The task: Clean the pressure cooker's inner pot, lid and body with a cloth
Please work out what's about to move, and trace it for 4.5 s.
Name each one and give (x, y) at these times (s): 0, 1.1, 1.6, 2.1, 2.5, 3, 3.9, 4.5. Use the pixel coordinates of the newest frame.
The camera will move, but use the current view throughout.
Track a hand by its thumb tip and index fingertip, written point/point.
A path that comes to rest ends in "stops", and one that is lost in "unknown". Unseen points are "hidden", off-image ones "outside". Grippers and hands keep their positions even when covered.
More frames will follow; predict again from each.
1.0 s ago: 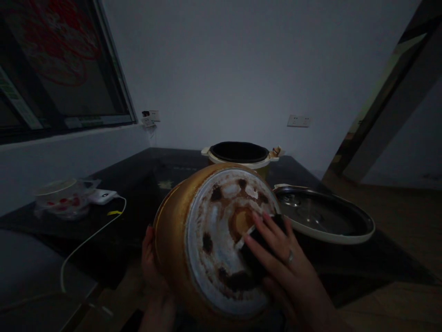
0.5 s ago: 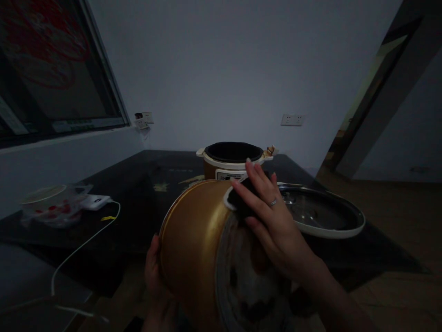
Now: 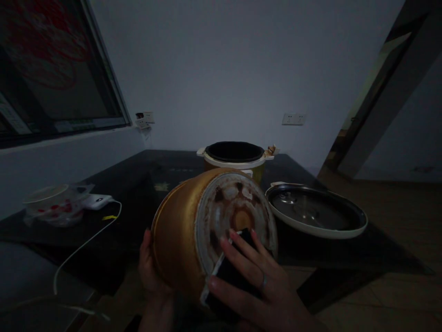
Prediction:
golden inner pot: (213, 235) hidden hidden (227, 256) (210, 265) (222, 255) (211, 241) (206, 234)
black and white cloth: (231, 275) (232, 262) (293, 235) (281, 199) (215, 236) (259, 183) (287, 223) (230, 261)
right hand: (230, 327)/(207, 283) (207, 308)/(187, 296) (303, 261)/(293, 220) (278, 179)/(261, 176) (224, 244)/(201, 230) (263, 181)/(250, 182) (284, 228)/(287, 202) (233, 276)/(221, 247)

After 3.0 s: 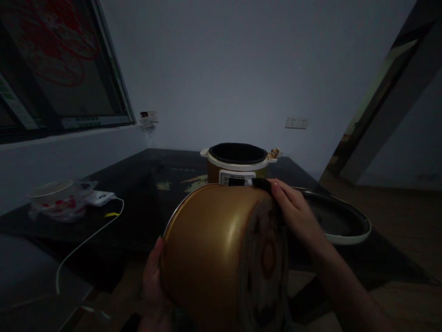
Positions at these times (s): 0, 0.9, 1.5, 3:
golden inner pot: (224, 256) (214, 242) (208, 235) (170, 209)
black and white cloth: (264, 186) (291, 227) (235, 263) (189, 234)
left hand: (163, 238)/(172, 231) (151, 238)/(162, 229) (153, 238)/(160, 225) (179, 184)/(182, 191)
right hand: (269, 185)/(255, 184) (288, 231)/(291, 206) (238, 278)/(228, 248) (196, 250)/(188, 224)

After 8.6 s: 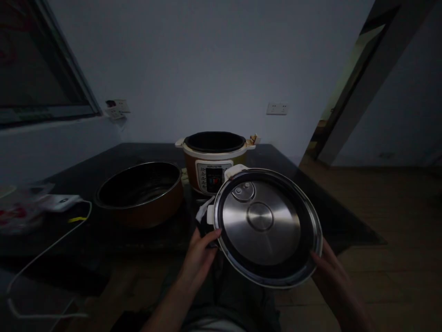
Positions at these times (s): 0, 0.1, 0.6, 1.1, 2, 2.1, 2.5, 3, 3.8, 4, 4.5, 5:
black and white cloth: (206, 219) (191, 226) (172, 231) (170, 226) (136, 253) (124, 250) (211, 231) (205, 226) (202, 215) (203, 221) (203, 215) (220, 208)
pressure cooker lid: (266, 225) (253, 229) (230, 229) (227, 224) (222, 225) stops
left hand: (221, 231)/(212, 216) (207, 237)/(198, 223) (186, 243)/(178, 230) (184, 238)/(177, 227) (141, 249)/(134, 244) (136, 246)/(124, 240) (202, 244)/(214, 214) (205, 245)/(211, 221) (211, 235)/(211, 212) (213, 239)/(211, 215) (214, 231)/(210, 209) (225, 226)/(227, 202)
right hand: (308, 248)/(307, 230) (297, 250)/(296, 231) (271, 249)/(275, 227) (265, 245)/(271, 226) (254, 256)/(264, 226) (252, 257)/(265, 227) (246, 260)/(264, 230) stops

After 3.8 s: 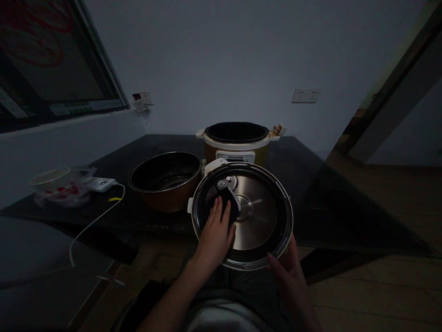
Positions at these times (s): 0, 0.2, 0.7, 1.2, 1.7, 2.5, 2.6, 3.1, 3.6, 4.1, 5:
black and white cloth: (222, 205) (223, 210) (223, 205) (240, 199) (237, 191) (229, 194) (230, 194) (237, 191) (253, 198) (251, 215) (255, 232)
left hand: (231, 224)/(231, 202) (233, 228)/(231, 205) (233, 221)/(230, 199) (245, 217)/(248, 194) (247, 206)/(245, 183) (242, 209)/(237, 186) (242, 210)/(238, 187) (253, 204)/(244, 181) (262, 214)/(263, 191) (242, 231)/(260, 211) (258, 260)/(270, 238)

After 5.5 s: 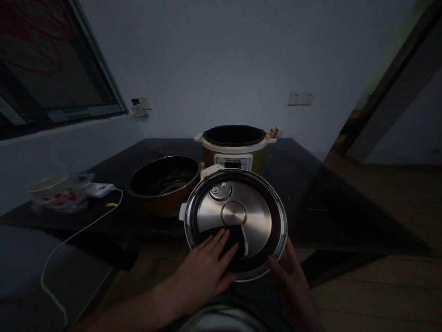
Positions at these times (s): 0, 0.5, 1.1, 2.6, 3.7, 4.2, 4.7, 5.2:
black and white cloth: (224, 243) (227, 211) (226, 212) (250, 230) (212, 222) (213, 202) (217, 200) (196, 202)
left hand: (234, 278)/(238, 247) (240, 235)/(235, 205) (236, 236)/(235, 209) (249, 248)/(261, 227) (213, 247)/(214, 227) (208, 217)/(215, 200) (206, 201)/(215, 195) (189, 206)/(200, 205)
right hand: (270, 254)/(278, 231) (267, 258)/(281, 231) (268, 256)/(281, 229) (264, 260)/(280, 228) stops

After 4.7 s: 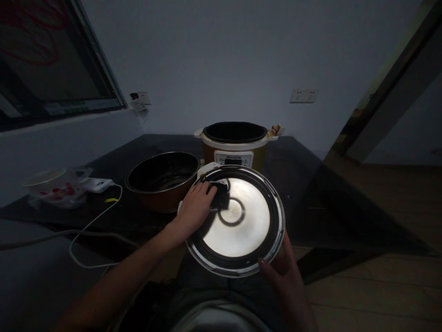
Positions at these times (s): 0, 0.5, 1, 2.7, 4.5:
black and white cloth: (217, 196) (195, 198) (189, 227) (194, 241) hidden
left hand: (206, 198)/(215, 191) (188, 202)/(200, 201) (172, 240)/(191, 230) (180, 250)/(194, 240) unknown

